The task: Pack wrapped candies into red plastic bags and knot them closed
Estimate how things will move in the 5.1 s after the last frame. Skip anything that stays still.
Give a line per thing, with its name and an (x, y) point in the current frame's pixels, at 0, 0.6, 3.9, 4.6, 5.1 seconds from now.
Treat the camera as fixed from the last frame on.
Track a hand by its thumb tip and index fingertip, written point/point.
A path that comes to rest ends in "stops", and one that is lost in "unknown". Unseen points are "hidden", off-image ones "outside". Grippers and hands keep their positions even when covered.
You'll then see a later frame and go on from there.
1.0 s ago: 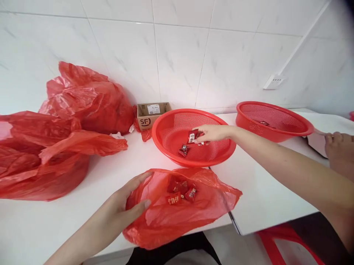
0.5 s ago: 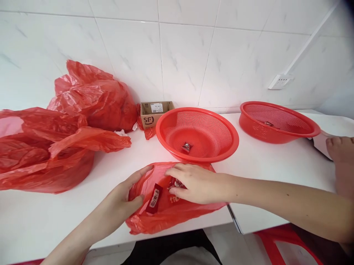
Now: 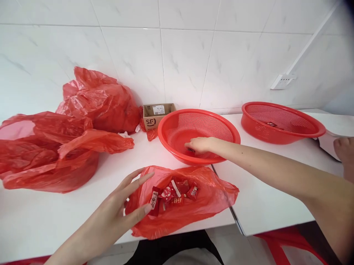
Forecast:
red plastic bag: (180, 200) (181, 204) (129, 259) (128, 231) (140, 205)
dark red wrapped candy: (191, 149) (156, 211) hidden hidden hidden
left hand: (147, 202)/(152, 174) (144, 204)/(148, 176) (150, 177)/(156, 164) (136, 190)/(142, 191) (131, 168)/(142, 155)
right hand: (195, 152)/(191, 151) (201, 162)/(196, 152) (93, 169)/(110, 167) (129, 155)/(117, 161) (145, 159)/(161, 174)

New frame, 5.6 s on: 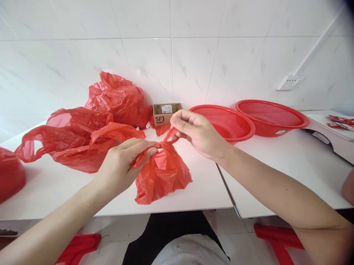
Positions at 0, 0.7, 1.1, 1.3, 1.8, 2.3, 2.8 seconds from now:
red plastic bag: (162, 172) (161, 168) (176, 196) (166, 194) (165, 169) (164, 194) (169, 195)
left hand: (155, 152)/(161, 148) (130, 151)/(147, 152) (170, 163)/(173, 172) (166, 156)/(162, 175) (165, 167)/(168, 164) (163, 168)/(164, 166) (161, 166)/(166, 165)
right hand: (167, 118)/(175, 130) (183, 123)/(188, 124) (148, 141)/(144, 135) (162, 146)/(162, 147) (179, 167)/(174, 159) (167, 171)/(171, 161) (173, 168)/(172, 170)

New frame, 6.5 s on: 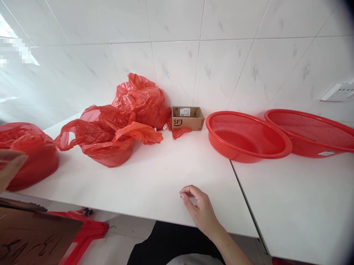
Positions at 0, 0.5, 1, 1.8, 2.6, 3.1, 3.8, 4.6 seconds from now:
red plastic bag: (140, 133) (140, 133) (155, 130) (184, 177) (189, 185) (193, 190) (247, 205) (201, 175)
red plastic colander basket: (311, 133) (311, 133) (311, 133) (311, 133) (311, 133) (317, 130) (269, 105) (249, 136)
right hand: (184, 194)/(181, 197) (182, 195)/(179, 200) (171, 226)/(168, 228) (228, 180)/(223, 175) (259, 151)/(252, 145) (309, 137)/(323, 140) (299, 122)/(312, 117) (215, 182)/(205, 178)

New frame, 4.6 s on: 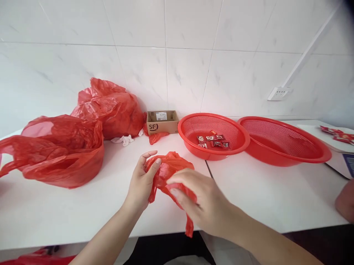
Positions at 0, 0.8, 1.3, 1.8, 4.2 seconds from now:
red plastic bag: (173, 180) (166, 181) (185, 177) (157, 180) (171, 211)
left hand: (161, 159)/(156, 153) (131, 180)/(135, 164) (157, 182)/(160, 166) (132, 171)/(129, 164) (143, 192)/(143, 178)
right hand: (177, 186)/(168, 185) (197, 185)/(192, 194) (173, 200)/(166, 187) (175, 185)/(174, 191) (169, 206)/(159, 197)

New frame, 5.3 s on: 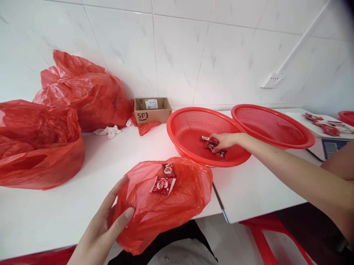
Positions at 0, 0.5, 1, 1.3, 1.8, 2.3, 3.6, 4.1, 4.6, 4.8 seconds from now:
dark red wrapped candy: (211, 143) (207, 139) (207, 138) (176, 165) (144, 208) stops
maroon candy with white label: hidden hidden hidden (204, 138) (204, 138) (203, 140) (148, 179) (140, 193) stops
left hand: (131, 204)/(125, 178) (128, 207)/(121, 180) (126, 212)/(120, 186) (125, 221)/(120, 191) (118, 210)/(117, 193) (120, 212)/(117, 192) (132, 189)/(136, 198) (114, 202)/(120, 191) (98, 217)/(98, 245) (82, 221)/(96, 250)
right hand: (214, 150)/(212, 139) (218, 144)/(213, 140) (208, 146)/(207, 141) (170, 181)/(173, 170) (197, 132)/(196, 127) (200, 137)/(198, 136) (166, 148)/(170, 159) (218, 157)/(219, 156) (216, 153)/(219, 153) (219, 158)/(217, 155)

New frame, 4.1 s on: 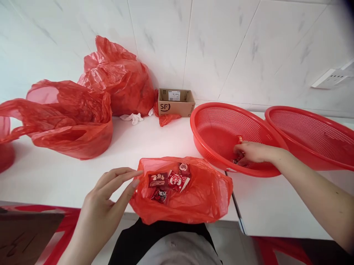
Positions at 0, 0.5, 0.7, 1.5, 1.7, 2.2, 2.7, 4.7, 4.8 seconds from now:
red plastic bag: (183, 189) (181, 194) (182, 197) stops
dark red wrapped candy: (238, 158) (239, 158) (238, 157) (173, 155) (156, 158) (159, 155) (163, 168) (160, 174) (160, 174)
maroon candy with white label: (245, 156) (245, 156) (245, 156) (245, 156) (245, 156) (245, 156) (245, 156) (217, 156) (212, 158)
left hand: (137, 184)/(141, 175) (125, 194)/(122, 218) (112, 195)/(120, 223) (157, 183)/(164, 174) (151, 173)/(156, 179) (149, 170)/(152, 174) (152, 174)/(151, 160) unknown
right hand: (240, 162)/(243, 160) (239, 157)/(243, 157) (242, 163)/(240, 159) (178, 145)/(186, 152) (164, 151)/(172, 157) (168, 151)/(166, 151) (174, 158)/(178, 167) (219, 154)/(209, 142) (214, 156)/(204, 146)

